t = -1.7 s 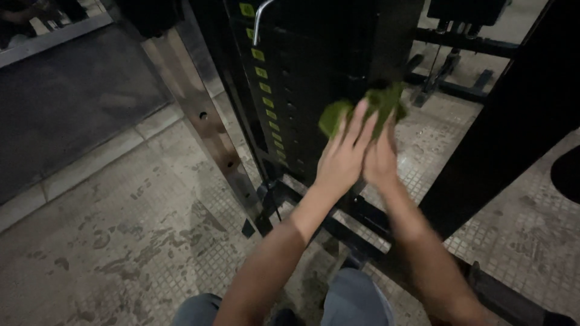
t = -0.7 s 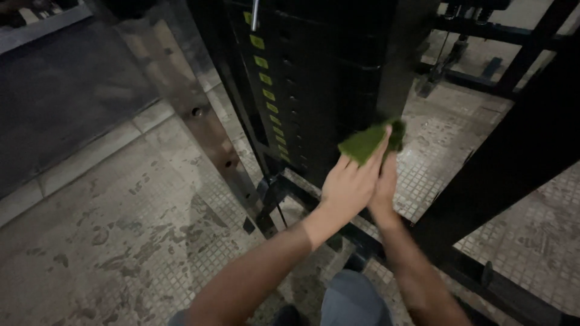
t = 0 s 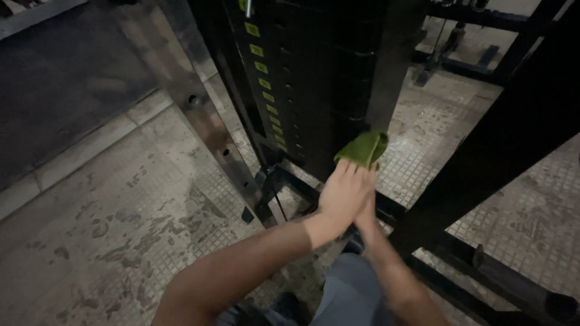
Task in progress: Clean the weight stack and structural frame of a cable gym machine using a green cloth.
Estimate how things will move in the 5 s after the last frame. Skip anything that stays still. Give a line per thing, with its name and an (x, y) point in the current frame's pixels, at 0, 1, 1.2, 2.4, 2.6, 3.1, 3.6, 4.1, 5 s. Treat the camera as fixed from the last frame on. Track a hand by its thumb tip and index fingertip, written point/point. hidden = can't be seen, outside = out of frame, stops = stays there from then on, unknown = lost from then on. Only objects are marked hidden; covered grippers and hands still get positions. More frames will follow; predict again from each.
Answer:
green cloth: (363, 149) (387, 141) (373, 167) (355, 181) (362, 171) (374, 179) (376, 180) (373, 181) (387, 156)
left hand: (365, 187)/(364, 173) (383, 176)/(381, 167) (369, 198)/(365, 192) (336, 205)/(346, 183) (344, 197)/(352, 180) (355, 191)/(355, 174) (355, 190)/(361, 174) (349, 194)/(363, 176) (370, 164)/(374, 142)
right hand: (347, 175)/(354, 156) (369, 163)/(369, 155) (357, 176)/(360, 163) (347, 208)/(357, 181) (351, 195)/(357, 167) (359, 189)/(360, 179) (372, 195)/(370, 182) (361, 209)/(369, 187) (367, 173)/(372, 152)

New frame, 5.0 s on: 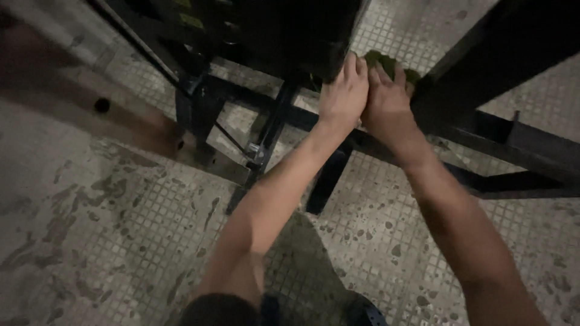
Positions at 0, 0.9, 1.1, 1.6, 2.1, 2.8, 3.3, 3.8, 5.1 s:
green cloth: (382, 69) (375, 75) (380, 76) (374, 90) (332, 156) (342, 127) (334, 142) (329, 141) (302, 139)
left hand: (359, 85)/(362, 52) (360, 100)/(359, 77) (366, 104)/(366, 79) (367, 116)/(364, 98) (331, 182)/(339, 164) (333, 148)/(343, 129) (333, 175)/(339, 153) (324, 175)/(331, 156) (293, 167)/(297, 147)
right hand: (360, 98)/(363, 68) (371, 117)/(374, 82) (387, 109)/(384, 81) (391, 114)/(383, 96) (353, 168)/(344, 152) (347, 167)/(341, 144) (351, 166)/(339, 153) (342, 169)/(330, 155) (314, 169)/(302, 147)

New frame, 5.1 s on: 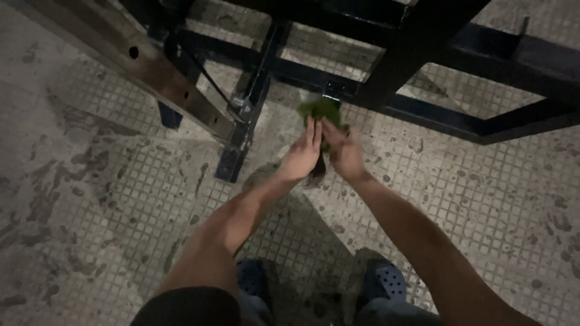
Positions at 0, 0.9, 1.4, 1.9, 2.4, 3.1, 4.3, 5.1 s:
green cloth: (322, 114) (338, 176) (355, 170) outside outside outside outside outside
left hand: (308, 146)/(315, 122) (321, 193)/(329, 170) (330, 208)/(349, 177) outside outside outside outside outside
right hand: (333, 150)/(322, 123) (350, 205)/(333, 181) (378, 213)/(362, 190) outside outside outside outside outside

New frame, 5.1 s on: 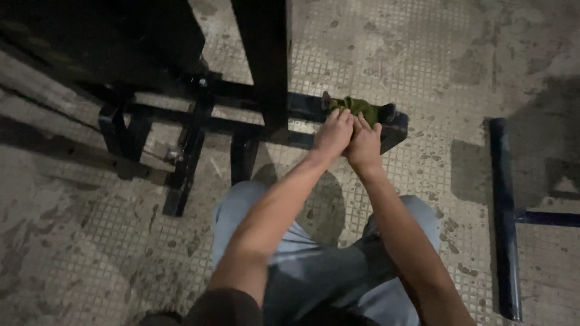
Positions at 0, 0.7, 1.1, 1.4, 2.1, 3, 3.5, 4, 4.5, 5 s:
green cloth: (354, 110) (299, 102) (295, 106) (292, 91) (296, 105) (375, 151) (388, 110) (384, 105) (391, 111) (397, 135)
left hand: (349, 119)/(345, 111) (288, 133)/(295, 107) (291, 149)/(292, 110) (284, 130)/(285, 94) (290, 142)/(290, 111) (361, 179)/(360, 159) (386, 139)/(380, 122) (373, 127)/(371, 108) (368, 139)/(374, 114) (382, 161)/(392, 144)
right hand: (339, 139)/(346, 116) (296, 137)/(294, 110) (297, 143)/(294, 111) (292, 128)/(292, 93) (307, 139)/(303, 113) (395, 169)/(386, 143) (390, 137)/(380, 116) (386, 133)/(379, 108) (396, 138)/(397, 113) (385, 154)/(395, 138)

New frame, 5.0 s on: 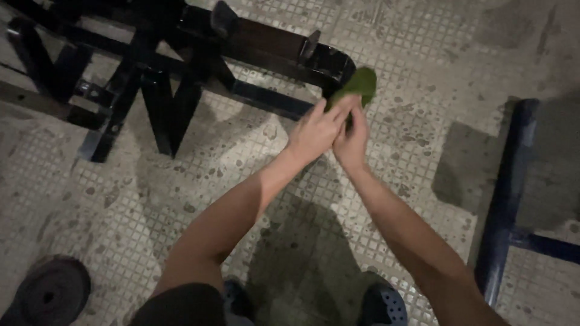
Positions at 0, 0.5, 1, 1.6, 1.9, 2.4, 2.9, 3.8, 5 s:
green cloth: (358, 88) (368, 102) (367, 99) (345, 93) (339, 88) (337, 95) (343, 92) (329, 99) (312, 93)
left hand: (336, 123)/(348, 100) (349, 127)/(363, 110) (332, 121)/(358, 107) (324, 121)/(333, 107) (334, 106)/(330, 92) (333, 108)/(330, 100) (326, 115)/(324, 114) (318, 100)/(320, 94) (303, 101)/(304, 98)
right hand: (344, 115)/(355, 93) (347, 124)/(357, 108) (353, 120)/(364, 101) (348, 118)/(338, 98) (341, 116)/(330, 94) (349, 120)/(332, 102) (356, 121)/(335, 100) (332, 119)/(332, 95) (307, 113)/(307, 98)

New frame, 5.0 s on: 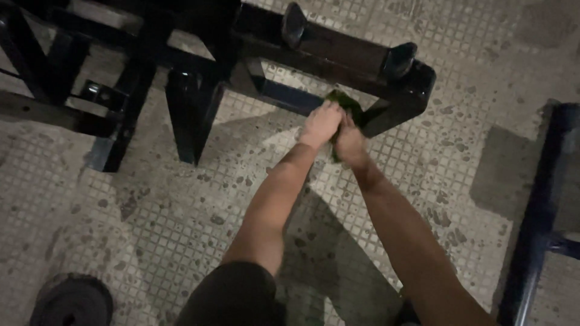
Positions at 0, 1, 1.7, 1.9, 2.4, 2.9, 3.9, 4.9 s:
green cloth: (344, 110) (335, 105) (318, 99) (314, 101) (295, 88) (291, 89) (311, 117) (229, 117)
left hand: (334, 120)/(335, 116) (329, 116)/(333, 103) (303, 106)/(313, 93) (300, 108)/(306, 96) (283, 104)/(288, 87) (284, 101)/(290, 83) (298, 120)/(300, 109) (211, 137)/(207, 124)
right hand: (336, 132)/(337, 116) (346, 136)/(344, 110) (330, 118)/(323, 99) (326, 117)/(317, 99) (306, 108)/(296, 90) (299, 108)/(295, 90) (318, 124)/(317, 114) (225, 143)/(223, 106)

